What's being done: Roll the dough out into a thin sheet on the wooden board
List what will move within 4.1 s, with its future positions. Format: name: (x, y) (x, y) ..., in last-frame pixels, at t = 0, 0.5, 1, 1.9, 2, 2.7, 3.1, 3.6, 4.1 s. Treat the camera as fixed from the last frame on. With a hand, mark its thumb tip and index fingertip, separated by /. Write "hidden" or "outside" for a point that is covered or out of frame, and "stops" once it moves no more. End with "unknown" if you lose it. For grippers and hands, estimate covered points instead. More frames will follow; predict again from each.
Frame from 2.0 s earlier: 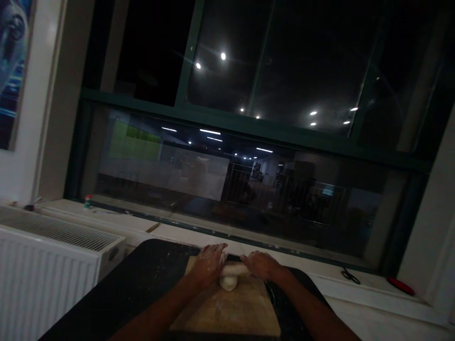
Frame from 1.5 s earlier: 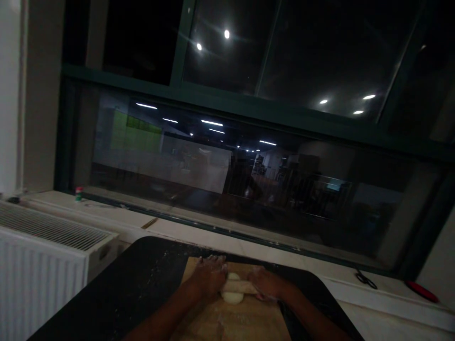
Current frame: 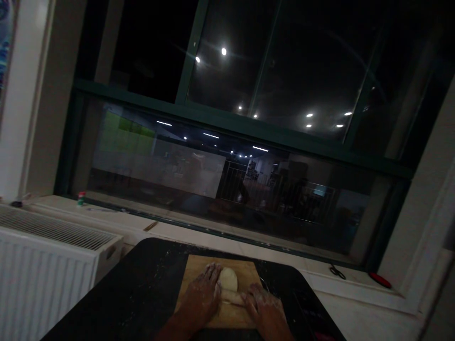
wooden rolling pin: (232, 297) (234, 283) (236, 294) (234, 285) (237, 288) (232, 273) (237, 283) (230, 269) (239, 279)
left hand: (216, 286)/(222, 272) (218, 275)/(221, 266) (218, 280)/(220, 266) (220, 275)/(221, 264) (220, 279)/(222, 266) (216, 273)/(216, 262) (223, 277)/(225, 264) (214, 274)/(218, 260) (227, 280)/(229, 263)
right hand: (247, 298)/(245, 295) (244, 263)/(240, 264) (253, 284)/(249, 277) (251, 274)/(245, 266) (254, 281)/(247, 272) (243, 256)/(239, 258) (255, 275)/(247, 268) (237, 248)/(235, 250) (252, 268)/(245, 262)

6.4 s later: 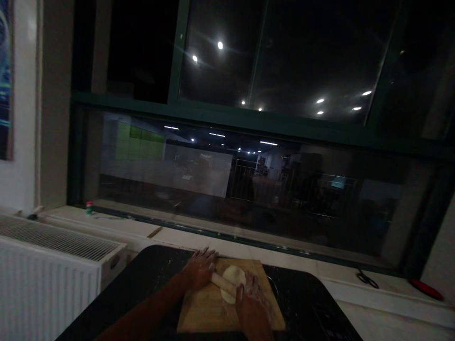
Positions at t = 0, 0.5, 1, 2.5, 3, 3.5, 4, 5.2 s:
wooden rolling pin: (225, 285) (228, 286) (230, 281) (229, 274) (219, 282) (235, 273) (227, 273) (240, 274)
left hand: (211, 266)/(219, 258) (213, 257)/(218, 249) (227, 251)/(229, 251) (224, 250)/(230, 247) (205, 262)/(213, 257) (232, 236)/(232, 236) (216, 254)/(221, 250) (228, 270)/(229, 256)

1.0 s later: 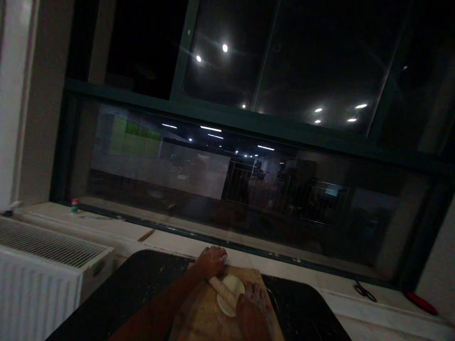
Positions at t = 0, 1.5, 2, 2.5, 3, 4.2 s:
wooden rolling pin: (225, 293) (224, 285) (214, 294) (231, 283) (222, 283) (236, 285)
left hand: (223, 259)/(225, 259) (220, 258)/(226, 254) (200, 271)/(208, 265) (229, 243)/(229, 243) (210, 262)/(216, 257) (223, 281)/(225, 264)
right hand: (243, 300)/(239, 289) (242, 292)/(244, 278) (233, 299)/(233, 283) (250, 296)/(249, 281) (241, 293)/(238, 282) (249, 268)/(245, 266)

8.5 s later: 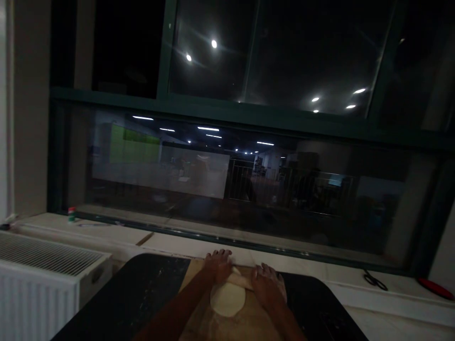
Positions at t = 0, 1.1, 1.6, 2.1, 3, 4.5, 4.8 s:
wooden rolling pin: (240, 280) (232, 283) (235, 283) (245, 297) (233, 278) (241, 290) (239, 307)
left hand: (228, 264)/(232, 257) (217, 292)/(221, 279) (220, 292)/(225, 275) (235, 324)/(240, 297) (221, 271)/(221, 259) (226, 279)/(230, 262) (220, 309)/(231, 286)

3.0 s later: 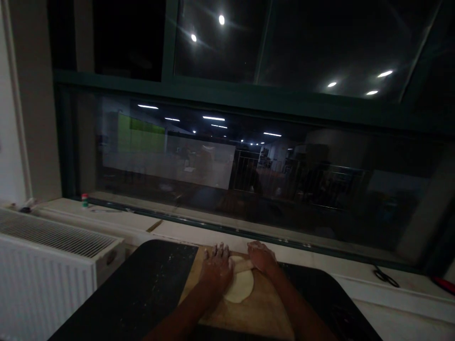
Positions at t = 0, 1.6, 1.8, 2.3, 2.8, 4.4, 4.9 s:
wooden rolling pin: (240, 266) (249, 279) (248, 295) (246, 272) (241, 261) (240, 253) (241, 262)
left hand: (230, 260)/(228, 248) (234, 267)/(238, 252) (229, 296)/(239, 275) (232, 267)/(234, 256) (229, 256)/(228, 246) unknown

